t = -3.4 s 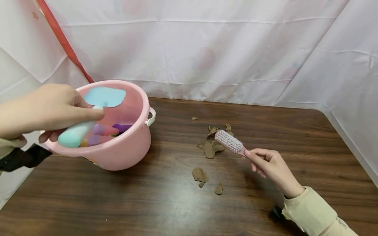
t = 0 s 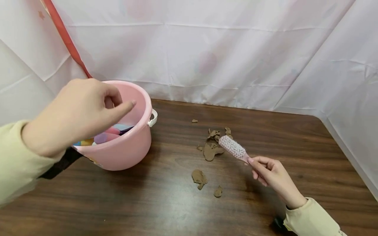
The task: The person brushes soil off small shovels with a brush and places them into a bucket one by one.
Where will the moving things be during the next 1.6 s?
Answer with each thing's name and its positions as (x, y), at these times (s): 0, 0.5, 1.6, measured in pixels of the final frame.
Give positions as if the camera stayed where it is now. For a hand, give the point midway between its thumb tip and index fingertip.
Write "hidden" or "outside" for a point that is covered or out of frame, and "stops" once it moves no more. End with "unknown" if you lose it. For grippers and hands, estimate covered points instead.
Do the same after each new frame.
pink brush with white bristles: hidden (244, 155) (261, 161)

